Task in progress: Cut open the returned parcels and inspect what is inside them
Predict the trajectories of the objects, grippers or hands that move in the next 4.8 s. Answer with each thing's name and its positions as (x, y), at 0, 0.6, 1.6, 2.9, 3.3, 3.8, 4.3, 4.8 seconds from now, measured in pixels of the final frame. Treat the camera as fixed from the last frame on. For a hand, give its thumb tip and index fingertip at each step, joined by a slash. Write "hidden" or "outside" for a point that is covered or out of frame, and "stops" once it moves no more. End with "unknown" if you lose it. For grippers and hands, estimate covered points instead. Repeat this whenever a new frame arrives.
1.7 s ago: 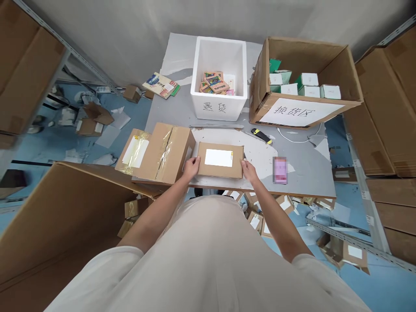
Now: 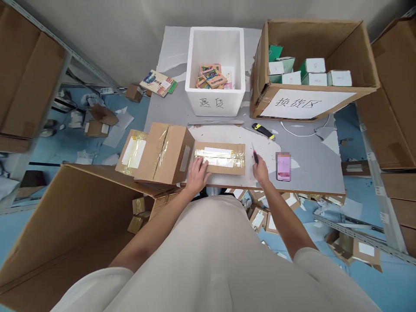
red and black utility knife: (255, 157) (215, 156) (256, 161) (257, 170) (257, 168) (257, 177) (257, 185) (260, 176)
left hand: (209, 172)/(207, 161) (211, 172)/(210, 163) (212, 172)/(210, 164) (220, 173)/(215, 147) stops
right hand: (256, 163)/(258, 154) (226, 158)/(209, 155) (269, 163)/(249, 160) (260, 178)/(257, 165) (264, 179)/(257, 167) (261, 185)/(256, 171) (261, 195)/(257, 180) (259, 185)/(260, 172)

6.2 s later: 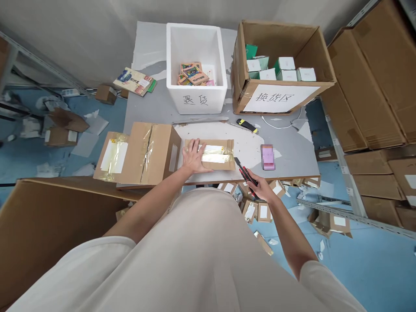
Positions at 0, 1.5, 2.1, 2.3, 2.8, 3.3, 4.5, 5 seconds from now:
small taped cardboard parcel: (209, 155) (217, 153) (216, 149) (216, 150) (214, 148) (214, 149) (215, 150) (216, 152)
red and black utility knife: hidden (244, 168) (246, 161) (247, 142) (248, 161) (248, 157) (259, 165) (247, 154)
left hand: (211, 170)/(205, 144) (206, 144)/(203, 136) (192, 141)/(194, 140) (192, 159)/(193, 160) (219, 167)/(215, 136) (220, 166)/(216, 137) (221, 163)/(214, 135) (197, 163)/(192, 156)

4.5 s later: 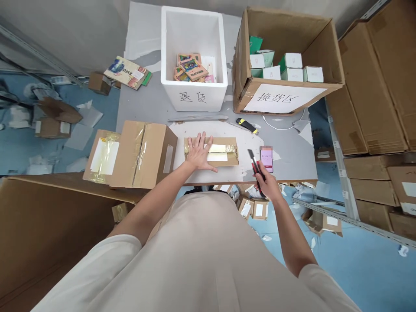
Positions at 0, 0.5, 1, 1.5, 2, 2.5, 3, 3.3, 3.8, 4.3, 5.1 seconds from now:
red and black utility knife: (257, 169) (245, 158) (243, 155) (241, 171) (244, 144) (211, 154) (243, 155) (254, 159) (253, 169) (250, 169) (246, 174)
left hand: (218, 166)/(211, 137) (192, 166)/(188, 157) (191, 155)/(191, 154) (191, 174)/(190, 166) (201, 167)/(196, 156) (205, 172)/(208, 168) (205, 172)/(207, 167) (205, 171)/(207, 167) (213, 172)/(208, 145) (213, 173)/(206, 143) (213, 173)/(206, 142)
right hand: (253, 174)/(257, 161) (236, 161)/(242, 159) (236, 157)/(241, 157) (234, 176)/(239, 175) (239, 153)/(243, 150) (221, 157)/(202, 156) (252, 159)/(233, 157) (269, 165)/(249, 158) (253, 173)/(252, 161) (253, 175)/(248, 162) (250, 184)/(248, 171)

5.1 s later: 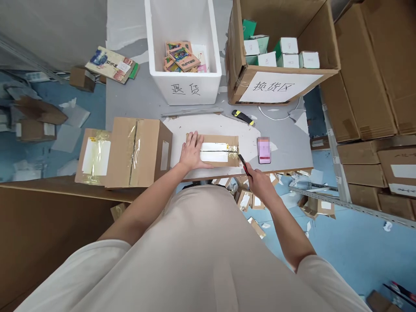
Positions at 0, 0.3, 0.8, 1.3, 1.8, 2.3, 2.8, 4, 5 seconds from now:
red and black utility knife: (245, 166) (241, 164) (255, 178) (248, 178) (242, 179) (251, 156) (252, 150) (236, 146) (249, 148)
left hand: (212, 167)/(203, 136) (212, 167)/(203, 136) (214, 161)/(195, 136) (197, 166)/(194, 155) (200, 139)/(196, 125) (187, 144)/(187, 141) (206, 162)/(196, 139) (214, 164)/(201, 137) (213, 164)/(204, 141)
right hand: (250, 176)/(247, 163) (249, 174)/(243, 160) (250, 170)/(256, 156) unknown

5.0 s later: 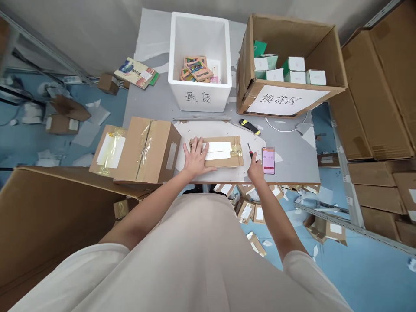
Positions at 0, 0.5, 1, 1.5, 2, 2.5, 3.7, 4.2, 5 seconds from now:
small taped cardboard parcel: (218, 152) (214, 151) (212, 153) (212, 145) (214, 154) (213, 156) (217, 152) (216, 147) (210, 148)
red and black utility knife: (251, 153) (244, 169) stops
left hand: (216, 168)/(209, 145) (213, 177)/(213, 161) (210, 180)/(214, 163) (204, 174)/(203, 141) (191, 166)/(196, 138) (193, 165)/(195, 140) (203, 172)/(195, 138) (210, 154)/(209, 139) (205, 141)/(207, 142)
right hand: (253, 167)/(257, 153) (232, 151)/(236, 137) (222, 139)/(219, 139) (230, 143)/(224, 137) (231, 170)/(232, 166) (238, 169)/(235, 174) (244, 161)/(246, 147) (229, 166)/(237, 149) (223, 160)/(233, 134)

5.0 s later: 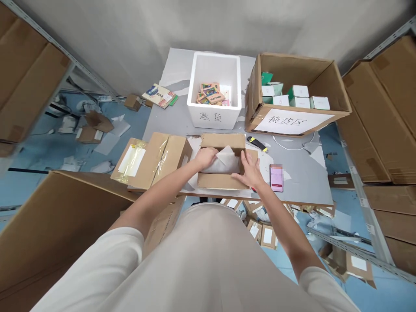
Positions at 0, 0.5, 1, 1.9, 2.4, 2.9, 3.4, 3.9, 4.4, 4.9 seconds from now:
small taped cardboard parcel: (222, 162) (206, 168) stops
white foam wrapping sheet: (222, 161) (216, 167) (206, 167) (188, 167) (155, 144) (171, 151) stops
colourful cartoon booklet: hidden (222, 153) (216, 162) (209, 147) (213, 137) (217, 152) (216, 150) (217, 154) (210, 149) (209, 153)
left hand: (215, 155)/(217, 156) (207, 159)/(210, 160) unknown
right hand: (232, 174)/(242, 150) (234, 150)/(226, 144) (224, 163)/(226, 158) (223, 148)/(227, 135) (224, 133)/(229, 121) (223, 142)/(222, 133) (227, 135)/(227, 132) (235, 132)/(226, 132) (224, 138)/(222, 134) (227, 136)/(221, 135)

